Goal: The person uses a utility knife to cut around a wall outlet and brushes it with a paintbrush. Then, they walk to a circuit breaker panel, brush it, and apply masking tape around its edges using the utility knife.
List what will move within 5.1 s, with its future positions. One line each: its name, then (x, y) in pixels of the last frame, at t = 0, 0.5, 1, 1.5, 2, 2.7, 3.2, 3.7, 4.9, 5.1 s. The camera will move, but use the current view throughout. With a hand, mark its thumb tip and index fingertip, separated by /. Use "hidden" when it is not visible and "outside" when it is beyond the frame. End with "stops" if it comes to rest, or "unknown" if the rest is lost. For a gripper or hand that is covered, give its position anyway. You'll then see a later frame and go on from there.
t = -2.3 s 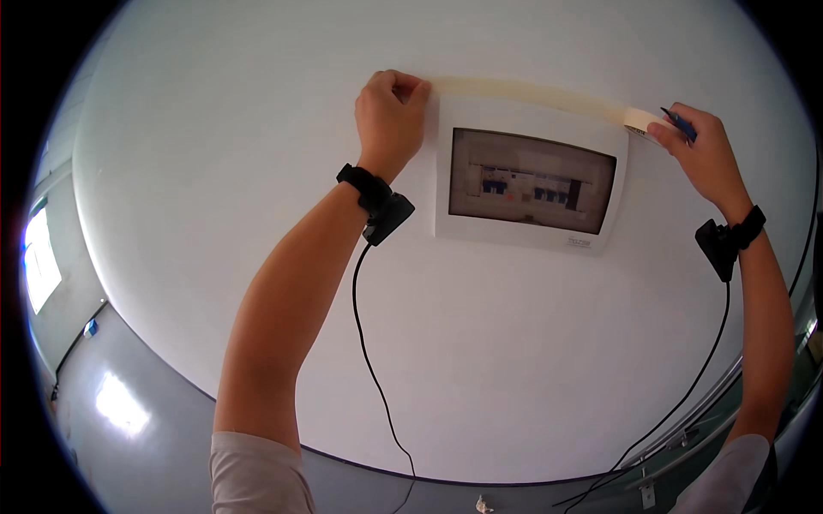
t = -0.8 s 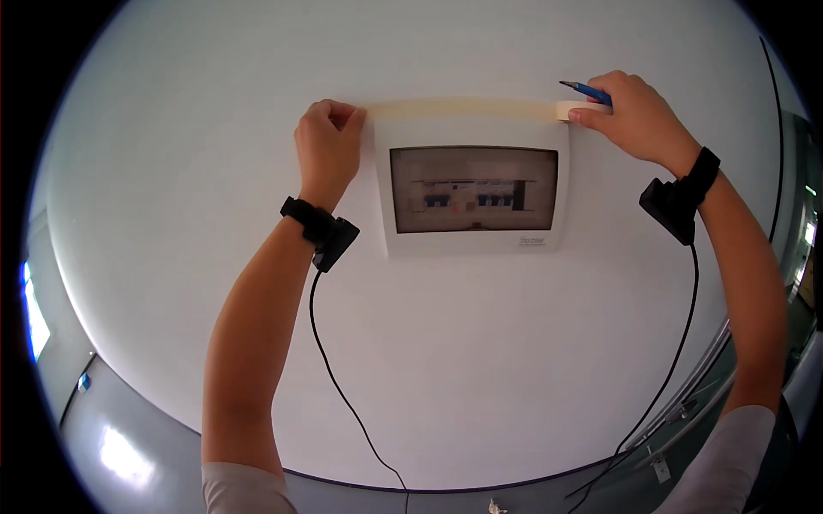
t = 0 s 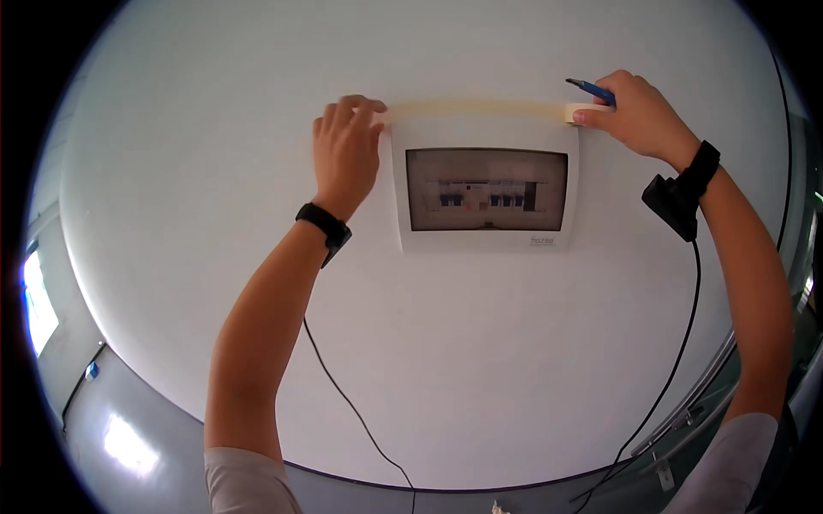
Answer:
roll of beige masking tape: (588, 114) (590, 115) (594, 118) (598, 119) (606, 120) (608, 129) (604, 124) (608, 124) (617, 128) (617, 127)
blue utility knife: (593, 90) (598, 91) (603, 90) (606, 86) (644, 105) (621, 99) (623, 96) (627, 92) (630, 94) (634, 98)
left hand: (374, 119)/(372, 107) (447, 150)/(455, 111) (542, 166)/(536, 118) (577, 178)/(569, 120) (586, 176)/(577, 121) (581, 178)/(575, 125) (506, 166)/(480, 109) (411, 163)/(391, 113) (596, 176)/(586, 130) (598, 176)/(585, 130)
right hand: (577, 111)/(610, 109) (581, 115)/(620, 118) (582, 117)/(621, 122) (583, 119)/(624, 125) (611, 119)/(630, 131) (604, 118)/(634, 136) (598, 117)/(631, 133) (603, 114)/(634, 131) (601, 121)/(638, 131) (605, 123)/(637, 133)

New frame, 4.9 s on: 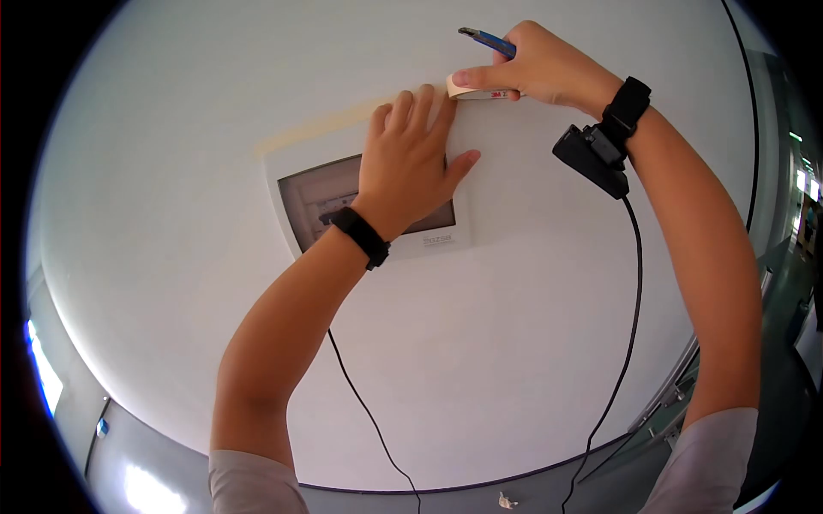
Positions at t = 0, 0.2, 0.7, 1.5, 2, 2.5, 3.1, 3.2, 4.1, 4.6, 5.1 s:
roll of beige masking tape: (481, 86) (486, 85) (484, 88) (486, 82) (487, 78) (487, 78) (499, 70) (500, 64) (492, 68) (495, 64) (493, 60)
blue utility knife: (490, 41) (502, 44) (519, 55) (532, 48) (538, 43) (536, 45) (540, 39) (552, 26) (496, 169) (481, 133) (482, 125)
left hand: (474, 149)/(452, 99) (479, 148)/(453, 99) (466, 148)/(439, 97) (352, 150)/(311, 113) (294, 167)/(249, 141) (458, 99)/(448, 67) (478, 86)/(475, 61) (476, 82)/(473, 61) (470, 84)/(464, 68) (471, 79)/(465, 68) (469, 75)/(465, 62)
right hand: (454, 84)/(515, 83) (465, 85)/(518, 85) (484, 70)/(519, 82) (493, 63)/(523, 77) (498, 55)/(534, 75) (494, 60)/(521, 79) (497, 54)/(520, 68) (523, 28)/(525, 40) (508, 205)/(504, 166) (491, 174)/(498, 164) (490, 159)/(498, 155)

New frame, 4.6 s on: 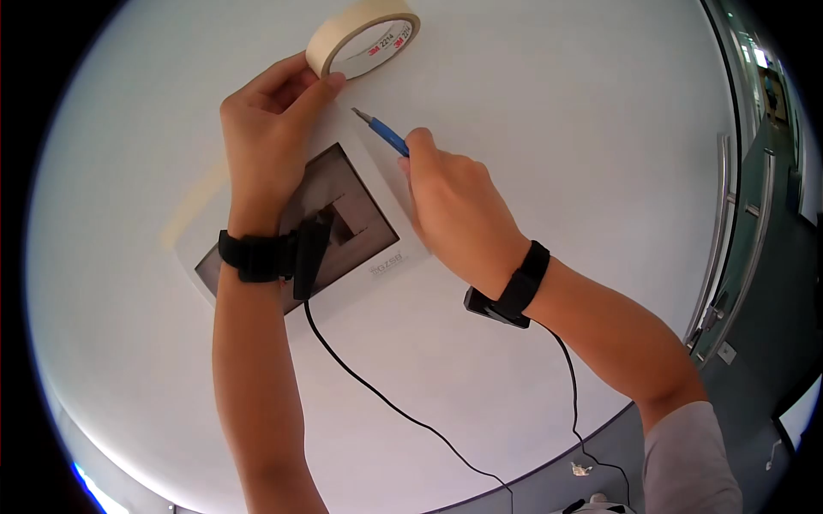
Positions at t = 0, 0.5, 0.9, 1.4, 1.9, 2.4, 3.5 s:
roll of beige masking tape: (364, 40) (358, 36) (353, 35) (357, 34) (348, 46) stops
blue utility knife: (387, 134) (385, 123) (368, 111) (352, 91) (355, 91) (358, 107) (356, 104)
left hand: (339, 73)/(330, 63) (332, 70)/(325, 56) (325, 67)/(320, 47) (333, 63)/(323, 46) (323, 52)/(319, 47) (319, 54)/(319, 49) (314, 53)/(316, 50)
right hand: (419, 179)/(424, 163) (410, 161)/(419, 151) (402, 164)/(403, 128) (390, 158)/(385, 111) (387, 149)/(382, 111) (372, 130)/(365, 109) (382, 136)/(372, 125)

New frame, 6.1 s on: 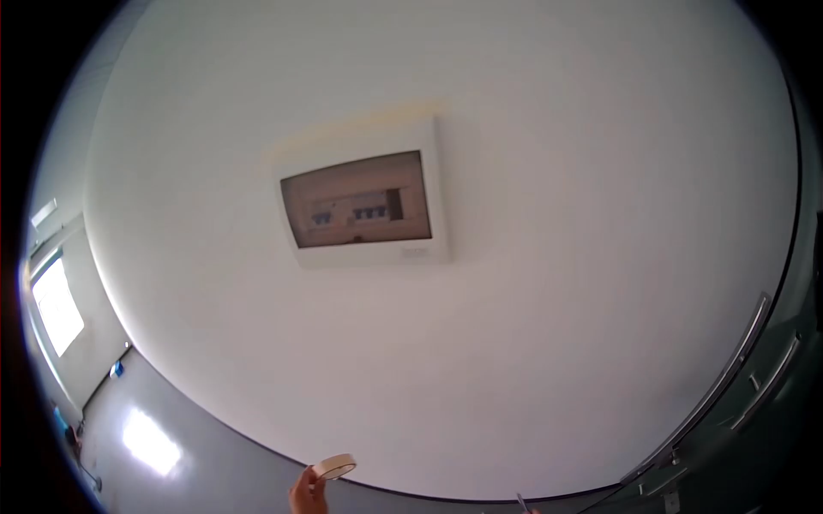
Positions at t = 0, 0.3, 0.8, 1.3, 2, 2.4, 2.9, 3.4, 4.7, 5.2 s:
roll of beige masking tape: (334, 466) (308, 477) (323, 483) (338, 476) (357, 476) (345, 480) (371, 476) (398, 472) (372, 467) (312, 406)
blue utility knife: (522, 504) (485, 427) (459, 69) (448, 58) (478, 102) (408, 464) (394, 457) (423, 453) (403, 448) (404, 445)
left hand: (317, 481)/(311, 472) (298, 490)/(291, 480) (312, 494)/(309, 488) (324, 485)/(323, 480) (343, 479)/(343, 470) (332, 478)/(334, 468) (346, 467)/(353, 451) (361, 435)/(365, 427) (357, 433)/(355, 424) (298, 394)/(296, 393)
right hand: (519, 508)/(520, 509) (492, 438)/(490, 427) (432, 104)/(476, 109) (427, 91)/(466, 93) (454, 144)/(481, 152) (399, 465)/(400, 468) (376, 462)/(382, 469) (396, 453)/(397, 455) (378, 447)/(380, 452) (381, 447)/(385, 442)

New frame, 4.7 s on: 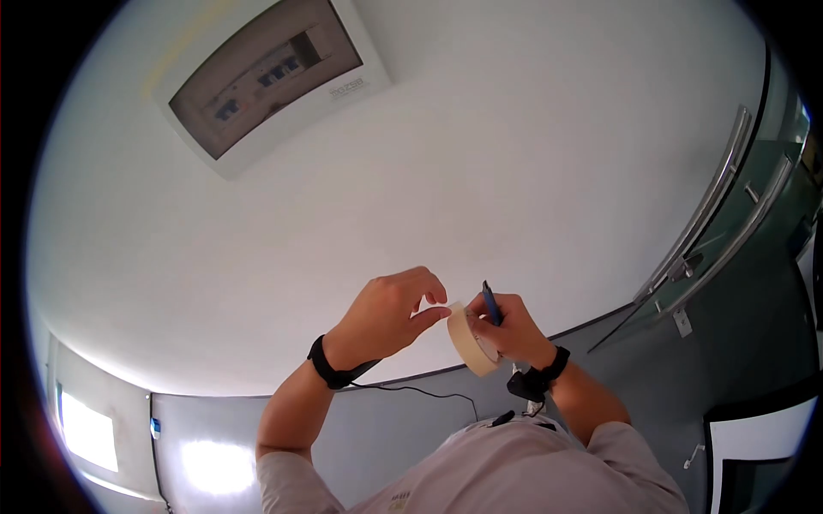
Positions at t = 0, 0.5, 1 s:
roll of beige masking tape: (475, 341) (393, 299) (367, 243)
left hand: (445, 308)/(439, 299) (368, 294)/(364, 295) (319, 206)/(310, 206)
right hand: (466, 316)/(467, 321) (471, 313)/(469, 306) (461, 318)/(451, 298)

